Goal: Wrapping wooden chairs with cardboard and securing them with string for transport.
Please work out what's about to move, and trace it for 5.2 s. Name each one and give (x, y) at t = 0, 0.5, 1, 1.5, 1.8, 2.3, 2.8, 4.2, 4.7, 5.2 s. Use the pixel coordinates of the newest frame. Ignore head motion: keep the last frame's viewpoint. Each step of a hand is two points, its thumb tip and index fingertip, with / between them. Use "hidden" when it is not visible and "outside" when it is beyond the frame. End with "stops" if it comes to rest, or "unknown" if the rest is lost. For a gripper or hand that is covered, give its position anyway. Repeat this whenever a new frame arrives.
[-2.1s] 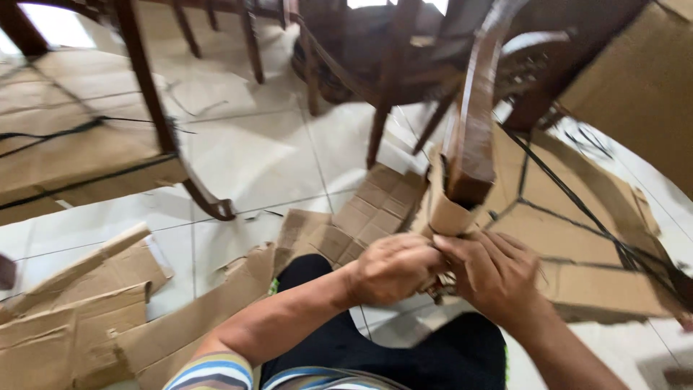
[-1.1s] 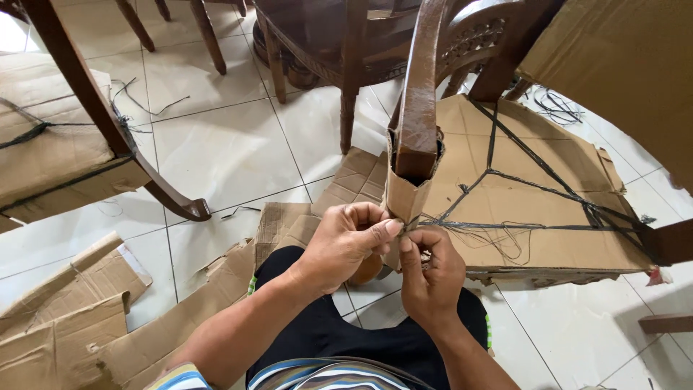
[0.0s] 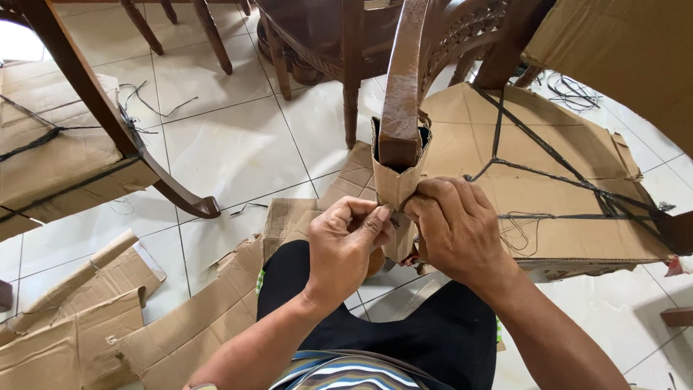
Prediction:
short black string: (395, 213) (392, 211) (392, 211) (390, 211) (382, 205) (394, 215) (400, 215) (392, 212) (396, 215) (393, 217)
left hand: (380, 207)/(380, 210) (376, 207)/(373, 205) (378, 207)/(369, 210) (377, 210)/(356, 187) (383, 215)/(360, 188) (390, 221)/(365, 189) (381, 218)/(362, 185) (371, 215)/(343, 197) (382, 213)/(350, 196) (381, 213)/(354, 195)
right hand: (415, 203)/(414, 208) (409, 200)/(410, 204) (409, 199)/(409, 208) (409, 208)/(409, 210) (396, 218)/(390, 207) (402, 213)/(413, 214) (398, 232)/(405, 230) (411, 223)/(416, 211) (392, 221)/(397, 221) (391, 223)/(395, 223)

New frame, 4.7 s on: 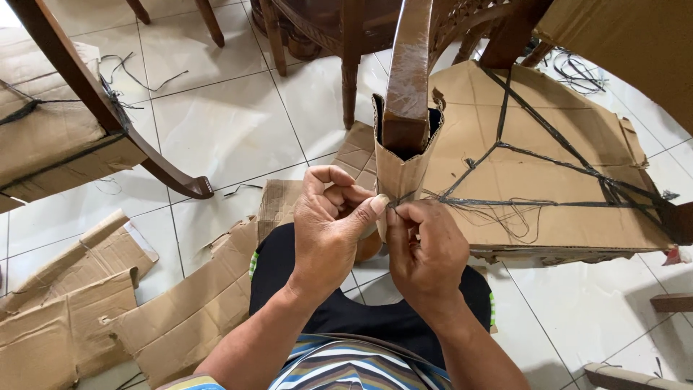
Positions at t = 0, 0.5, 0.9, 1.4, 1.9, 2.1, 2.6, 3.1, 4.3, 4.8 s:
short black string: (394, 203) (390, 205) (390, 207) (384, 203) (387, 191) (389, 189) (386, 190) (377, 188) (368, 189) (373, 191)
left hand: (379, 200)/(345, 182) (378, 199)/(350, 180) (375, 197)/(347, 186) (370, 200)/(340, 173) (372, 192)/(344, 166) (373, 194)/(346, 170) (371, 197)/(338, 175) (364, 197)/(327, 173) (354, 203)/(327, 169) (361, 207)/(332, 175)
right hand: (389, 208)/(395, 209) (388, 211)/(393, 211) (399, 208)/(404, 211) (375, 213)/(378, 222) (377, 207)/(381, 218) (376, 208)/(379, 219) (376, 219)/(378, 224) (376, 222)/(379, 227) (400, 219)/(402, 215) (393, 217)/(394, 206)

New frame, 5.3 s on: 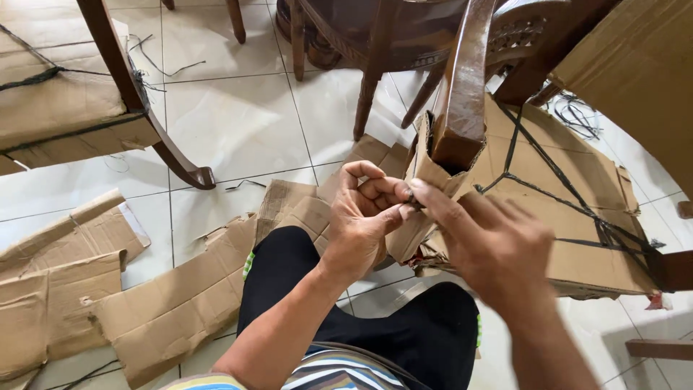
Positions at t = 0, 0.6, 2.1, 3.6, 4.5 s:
short black string: (415, 202) (408, 194) (425, 203) (422, 205) (431, 208)
left hand: (403, 213)/(377, 176) (402, 214)/(376, 176) (408, 193)/(375, 210) (407, 209)/(377, 208) (412, 206)/(387, 211)
right hand: (435, 203)/(420, 187) (440, 212)/(421, 195) (444, 200)/(446, 209) (425, 213)/(447, 213) (433, 223)/(448, 205)

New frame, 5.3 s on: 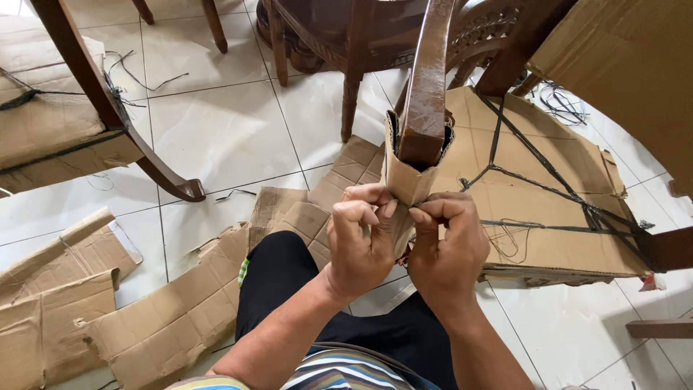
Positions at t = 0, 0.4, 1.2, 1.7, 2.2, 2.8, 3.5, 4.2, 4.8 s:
short black string: (409, 206) (412, 208) (444, 219) stops
short black string: (234, 192) (234, 192) (234, 192) (234, 192) (234, 192) (234, 192) (234, 192) (233, 174) (225, 140)
folded cardboard sleeve: (406, 190) (406, 190) (375, 199) (350, 194) (334, 186) (441, 214) (412, 230) (408, 210) (405, 190)
left hand: (394, 200)/(376, 227) (388, 204)/(370, 242) (404, 241)/(380, 219) (392, 236)/(383, 242) (380, 225)/(350, 208) (428, 248)/(421, 249) (262, 205)/(244, 194) (246, 179)/(247, 178) (221, 146)/(224, 150)
right hand: (416, 202)/(426, 209) (424, 206)/(429, 221) (386, 260)/(420, 227) (373, 242)/(403, 215) (378, 233)/(406, 205) (369, 234)/(394, 203) (405, 251)/(408, 242) unknown

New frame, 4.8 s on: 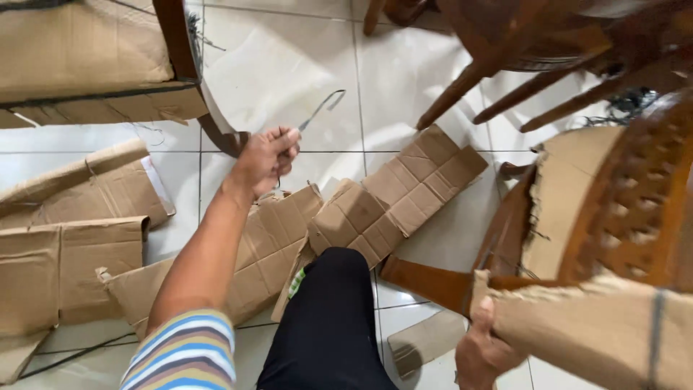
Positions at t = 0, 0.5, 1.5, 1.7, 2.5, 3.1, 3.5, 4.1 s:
short black string: (302, 127) (459, 256) (494, 278) (489, 325) (490, 345) (492, 355) (487, 334) (491, 330)
folded cardboard sleeve: (596, 328) (628, 377) outside stops
left hand: (297, 135)/(299, 140) (444, 262)/(447, 250) (441, 262)/(439, 272) (462, 306)/(455, 317) (473, 348)/(468, 350) (474, 347)/(471, 334) (481, 328)/(471, 334) (478, 330)/(472, 325)
right hand: (490, 307)/(520, 305) (470, 316)/(508, 295) (528, 303)/(520, 307) (515, 357)/(504, 360) (529, 389)/(519, 362) (513, 382)/(502, 384) (495, 343)/(489, 351) (511, 348)/(508, 350)

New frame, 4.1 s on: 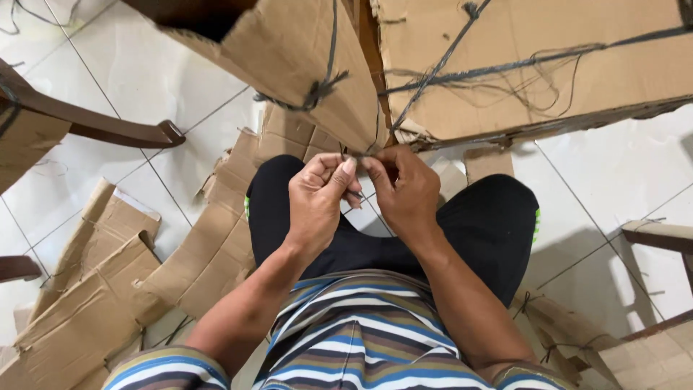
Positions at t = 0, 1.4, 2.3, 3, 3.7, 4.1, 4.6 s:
short black string: (360, 157) (372, 168) (377, 169) (368, 162) (384, 165) (381, 152) (360, 159)
left hand: (350, 164)/(351, 164) (357, 173)/(361, 181) (373, 180)/(378, 190) (348, 173)/(350, 177) (376, 173)/(380, 175) (357, 149)/(360, 154) (344, 162)/(349, 160)
right hand: (369, 160)/(377, 164) (386, 182)/(380, 194) (387, 179)/(381, 183) (384, 167)/(374, 176) (408, 165)/(403, 174) (420, 153)/(417, 160) (374, 189)/(368, 161)

